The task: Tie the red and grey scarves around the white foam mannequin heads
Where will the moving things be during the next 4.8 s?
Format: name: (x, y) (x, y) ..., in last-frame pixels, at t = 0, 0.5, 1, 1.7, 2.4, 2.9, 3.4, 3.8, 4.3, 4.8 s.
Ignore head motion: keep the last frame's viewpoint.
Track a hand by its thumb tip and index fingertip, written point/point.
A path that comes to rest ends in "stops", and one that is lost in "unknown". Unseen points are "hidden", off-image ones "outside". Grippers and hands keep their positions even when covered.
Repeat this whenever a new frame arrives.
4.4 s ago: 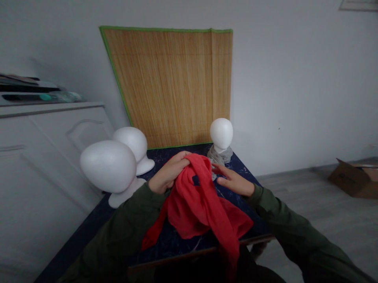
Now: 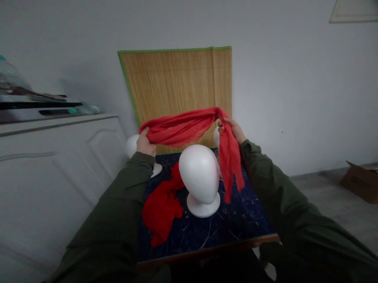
white foam mannequin head: (200, 176) (200, 176) (200, 176) (200, 176) (200, 176) (200, 176) (200, 176) (200, 176) (200, 176) (254, 156)
coral red scarf: (192, 126) (174, 180) (179, 203) (185, 207) (187, 213) (192, 214) (194, 212) (192, 210) (196, 211) (237, 176)
left hand: (143, 122)/(150, 120) (162, 176)/(156, 170) unknown
right hand: (225, 121)/(223, 125) (222, 179)/(220, 178) (228, 212)/(230, 195) (214, 219)/(206, 221) (206, 211)/(203, 207) (203, 212)/(200, 209) (195, 229)/(196, 225) (210, 217)/(208, 214) (208, 209)/(210, 195) (247, 185)/(248, 177)

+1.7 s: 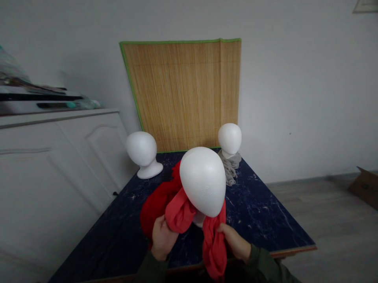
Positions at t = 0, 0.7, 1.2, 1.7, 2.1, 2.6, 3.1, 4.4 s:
white foam mannequin head: (203, 183) (203, 183) (203, 183) (203, 183) (203, 183) (205, 182) (264, 161) (252, 158)
coral red scarf: (186, 215) (188, 223) (194, 224) (196, 221) (193, 218) (198, 220) (244, 181) (235, 178)
deep red scarf: (155, 206) (155, 206) (155, 206) (155, 206) (155, 206) (155, 206) (155, 206) (201, 200)
right hand: (217, 231)/(209, 231) (209, 221)/(206, 216) (205, 221)/(202, 217) (197, 240)/(197, 236) (213, 226)/(211, 223) (212, 218)/(213, 202) (254, 191)/(255, 183) (208, 189)/(199, 200)

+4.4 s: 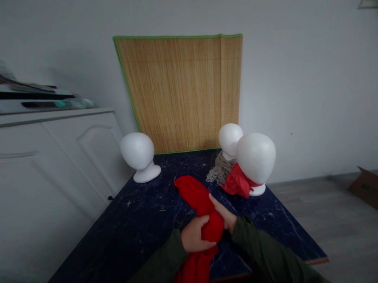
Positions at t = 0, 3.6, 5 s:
deep red scarf: (204, 216) outside outside
left hand: (215, 242)/(215, 228) (154, 252)/(164, 241) (157, 275)/(166, 264)
right hand: (210, 195)/(200, 207) outside (266, 280)/(243, 271)

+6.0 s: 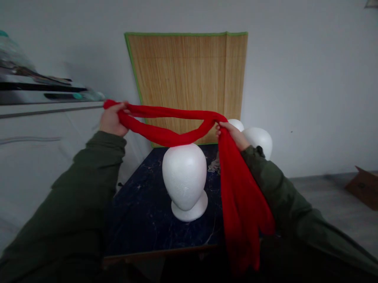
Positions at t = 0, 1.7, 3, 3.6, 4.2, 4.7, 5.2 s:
white foam mannequin head: (185, 178) (185, 178) (222, 177) (272, 181) stops
deep red scarf: (224, 145) (189, 222) (225, 226) (259, 219) stops
left hand: (111, 117)/(130, 108) (181, 213)/(195, 208) (210, 206)/(210, 192) (231, 209)/(227, 194) (208, 225)/(215, 215) stops
right hand: (219, 127)/(218, 132) (190, 240)/(191, 208) (239, 200)/(234, 190) (284, 215)/(278, 214) (219, 225)/(209, 211) (212, 224)/(201, 211) (212, 224)/(201, 211)

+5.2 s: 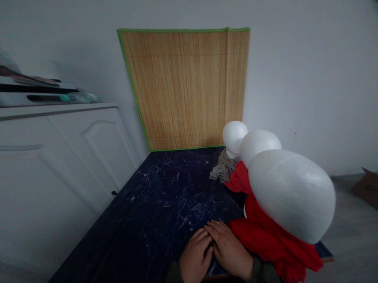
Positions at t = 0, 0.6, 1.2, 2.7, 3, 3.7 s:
white foam mannequin head: (290, 197) (290, 197) (290, 197) hidden (235, 182) (188, 157)
deep red scarf: (274, 244) (274, 244) (274, 244) hidden (222, 241) (190, 194)

